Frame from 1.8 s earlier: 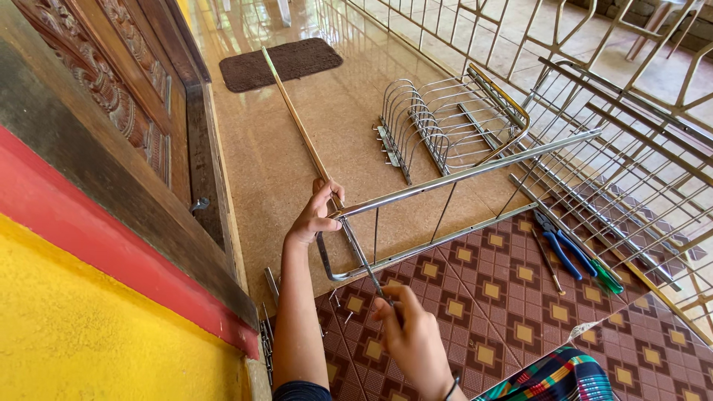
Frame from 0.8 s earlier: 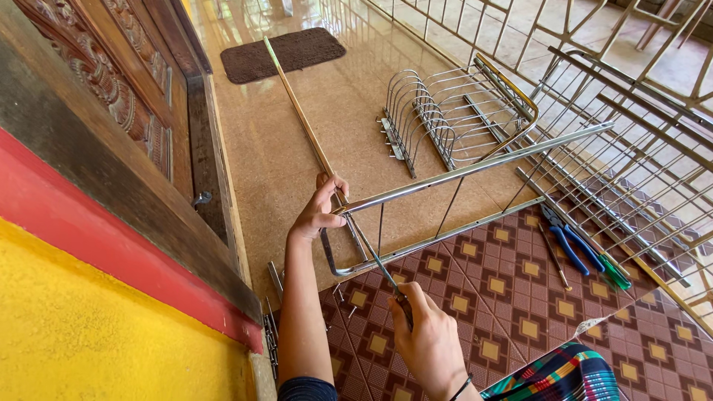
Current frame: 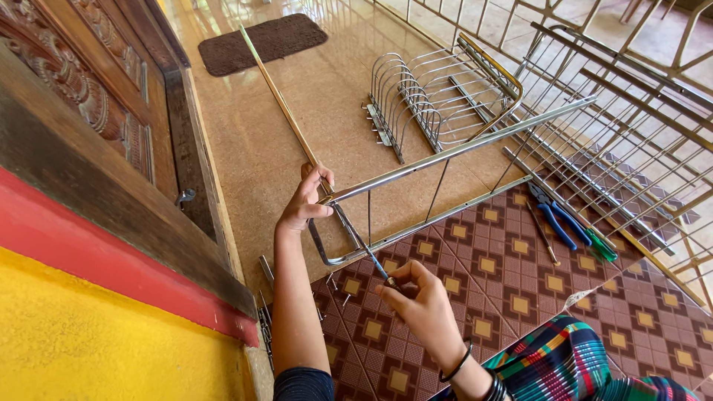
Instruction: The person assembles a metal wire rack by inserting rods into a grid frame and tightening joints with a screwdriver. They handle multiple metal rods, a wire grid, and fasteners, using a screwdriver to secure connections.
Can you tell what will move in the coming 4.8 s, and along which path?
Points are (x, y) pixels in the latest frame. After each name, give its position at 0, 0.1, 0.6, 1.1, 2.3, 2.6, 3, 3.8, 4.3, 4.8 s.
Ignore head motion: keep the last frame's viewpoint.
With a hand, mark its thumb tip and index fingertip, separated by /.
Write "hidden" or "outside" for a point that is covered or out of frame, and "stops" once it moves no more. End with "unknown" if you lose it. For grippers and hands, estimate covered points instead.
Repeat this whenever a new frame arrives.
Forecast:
right hand: (381, 286)/(393, 281) (388, 282)/(400, 277) (373, 290)/(392, 282) (380, 284)/(391, 290) (382, 288)/(397, 281) (378, 289)/(394, 283) (379, 289)/(394, 283) (375, 286)/(384, 293) (373, 285)/(389, 281) (378, 281)/(374, 292)

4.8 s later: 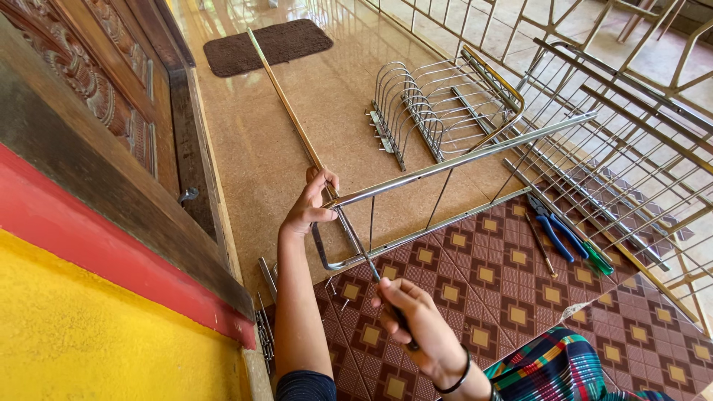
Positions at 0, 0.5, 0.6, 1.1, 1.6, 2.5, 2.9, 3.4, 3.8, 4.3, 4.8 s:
right hand: (385, 283)/(379, 293) (379, 289)/(392, 289) (378, 290)/(391, 291) (382, 292)/(391, 290) (380, 290)/(393, 290) (383, 292)/(396, 290) (387, 283)/(380, 286) (386, 290)/(397, 291) (375, 291)/(378, 293) (381, 288)/(375, 302) (381, 292)/(385, 296)

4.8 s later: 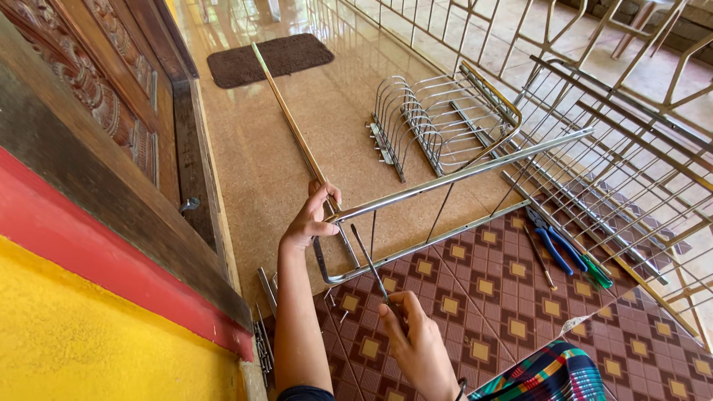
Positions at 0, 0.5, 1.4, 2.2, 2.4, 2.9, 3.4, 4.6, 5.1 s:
right hand: (382, 306)/(386, 311) (382, 306)/(386, 307) (393, 300)/(387, 302) (388, 296)/(384, 305) (381, 304)/(379, 311) (392, 298)/(373, 306) (381, 310)/(385, 313) (393, 302)/(376, 316) (405, 298)/(385, 310)

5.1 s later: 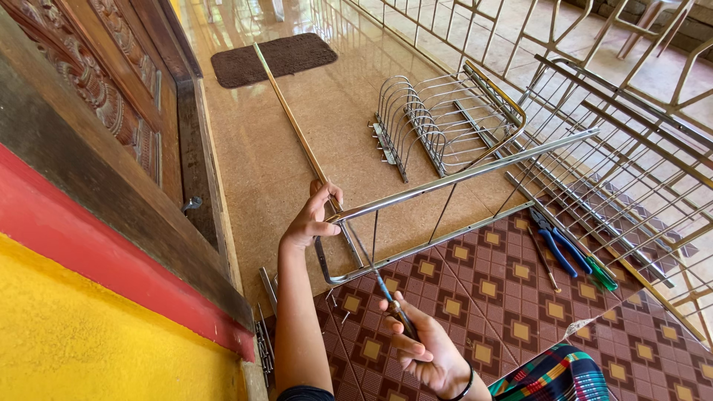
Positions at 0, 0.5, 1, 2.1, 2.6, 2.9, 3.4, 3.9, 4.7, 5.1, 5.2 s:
screwdriver with dark brown handle: (385, 292) (446, 302) (457, 268) (483, 253) (475, 262) (464, 266) (462, 271) (463, 274) (435, 261) stops
U-shaped chrome side frame with crossbars: (443, 213) (405, 177) stops
small silver screw: hidden hidden hidden hidden hidden hidden hidden hidden (362, 297) (381, 288) (383, 287)
left hand: (333, 228)/(334, 202) (347, 229)/(308, 181) (451, 286)/(452, 272) (439, 242)/(412, 221) (437, 244)/(418, 222) (416, 272)/(411, 258) (300, 295)/(294, 294) (303, 289)/(299, 286) (365, 298)/(357, 271) (285, 216)/(286, 226) (280, 204)/(282, 206)
right hand: (404, 296)/(385, 308) (441, 313)/(447, 311) (457, 288)/(463, 278) (463, 276)/(472, 271) (461, 278)/(470, 273) (458, 279)/(468, 272) (460, 280)/(470, 278) (461, 286)/(474, 280) (367, 305)/(364, 291) (380, 291)/(379, 285) (383, 291)/(381, 283)

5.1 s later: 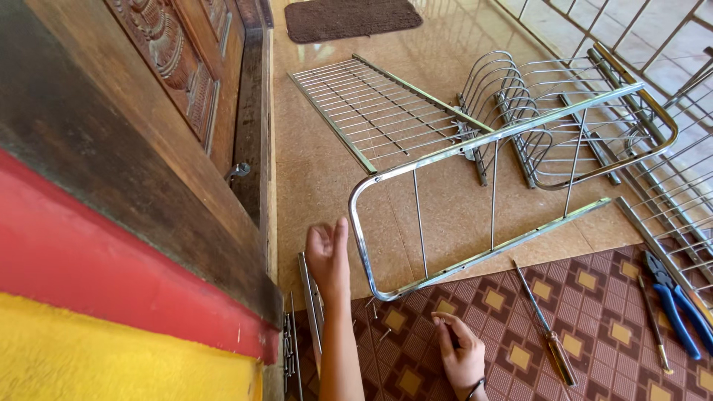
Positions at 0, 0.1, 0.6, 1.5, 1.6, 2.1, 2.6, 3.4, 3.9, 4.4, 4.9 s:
U-shaped chrome side frame with crossbars: (495, 195) (494, 196) (497, 195) (537, 210) (540, 209) (541, 214) (543, 221) (546, 234) (541, 233) (541, 234) (535, 238)
flat wire grid shelf: (377, 111) (377, 113) (385, 124) (376, 127) (377, 127) (374, 125) (380, 132) (378, 133) (374, 127) stops
small silver screw: (439, 319) (441, 318) (468, 260) (417, 202) (418, 203) (418, 219) (426, 229) (428, 228) (423, 236) (425, 233) hidden
left hand: (349, 220)/(346, 230) (346, 206)/(345, 206) (364, 204)/(375, 216) (392, 216)/(392, 233) (392, 224)/(396, 217) (409, 246)/(413, 205) (406, 253)/(412, 203) (409, 250)/(411, 210) (417, 249)/(418, 198) (425, 240)/(422, 214) (420, 230)/(424, 218)
right hand: (438, 322)/(437, 314) (441, 323)/(439, 312) (474, 261)/(468, 255) (416, 194)/(420, 197) (419, 194)/(418, 197) (419, 222)/(422, 210) (426, 237)/(429, 221) (433, 231)/(432, 225) (428, 239)/(419, 209) (433, 234)/(429, 212) (477, 276)/(471, 262)

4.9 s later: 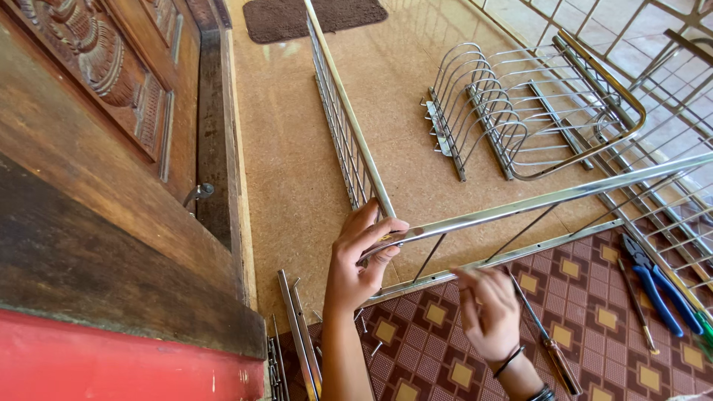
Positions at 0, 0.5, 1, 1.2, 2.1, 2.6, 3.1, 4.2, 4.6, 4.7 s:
screwdriver with dark brown handle: (543, 333) (543, 333) (556, 332) (562, 336) (471, 347) (457, 351) (490, 383) (482, 383) (488, 383) (489, 382)
U-shaped chrome side frame with crossbars: (519, 234) (531, 229) (541, 235) (541, 235) (539, 240) (538, 241) (537, 240) (538, 246) stops
flat wire grid shelf: (343, 128) (357, 126) (363, 127) (360, 125) (355, 130) stops
right hand: (464, 280)/(457, 267) (474, 307)/(489, 282) (552, 331)/(556, 332) (547, 342)/(555, 335) (469, 386)/(468, 335) (463, 383)/(458, 343) (493, 368)/(463, 343) (464, 375)/(473, 365) (459, 375)/(483, 363) (460, 374)/(480, 364)

